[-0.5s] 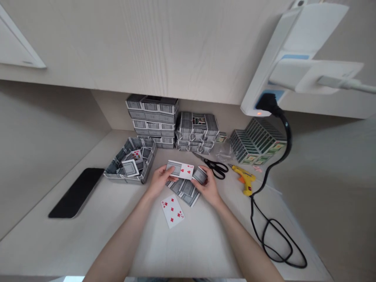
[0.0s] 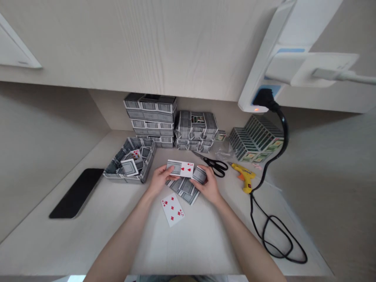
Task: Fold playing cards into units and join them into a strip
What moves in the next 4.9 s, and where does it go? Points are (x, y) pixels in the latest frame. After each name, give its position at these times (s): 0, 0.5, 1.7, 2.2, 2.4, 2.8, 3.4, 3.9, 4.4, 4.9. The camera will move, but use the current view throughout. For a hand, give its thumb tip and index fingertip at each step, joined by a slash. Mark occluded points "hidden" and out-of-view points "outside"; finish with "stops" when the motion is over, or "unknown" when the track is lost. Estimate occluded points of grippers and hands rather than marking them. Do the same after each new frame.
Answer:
folded card unit with red hearts card: (180, 168) (180, 168) (181, 173) (184, 175) (184, 176) (185, 176) (183, 171) (184, 177) (184, 174) (182, 178)
left hand: (175, 168)/(177, 169) (172, 165)/(176, 168) (177, 169)/(177, 176) (183, 174)/(182, 181) (184, 175)/(184, 181) (185, 174)/(185, 181) (184, 173)/(185, 172) (178, 178)/(188, 175) (186, 178)/(185, 172) (187, 178)/(183, 182)
right hand: (193, 181)/(198, 167) (193, 181)/(198, 168) (192, 186)/(194, 171) (191, 188)/(193, 172) (191, 188)/(193, 172) (190, 188)/(194, 170) (204, 173)/(207, 171) (205, 173)/(205, 165) (199, 174)/(200, 171) (197, 177)/(200, 177)

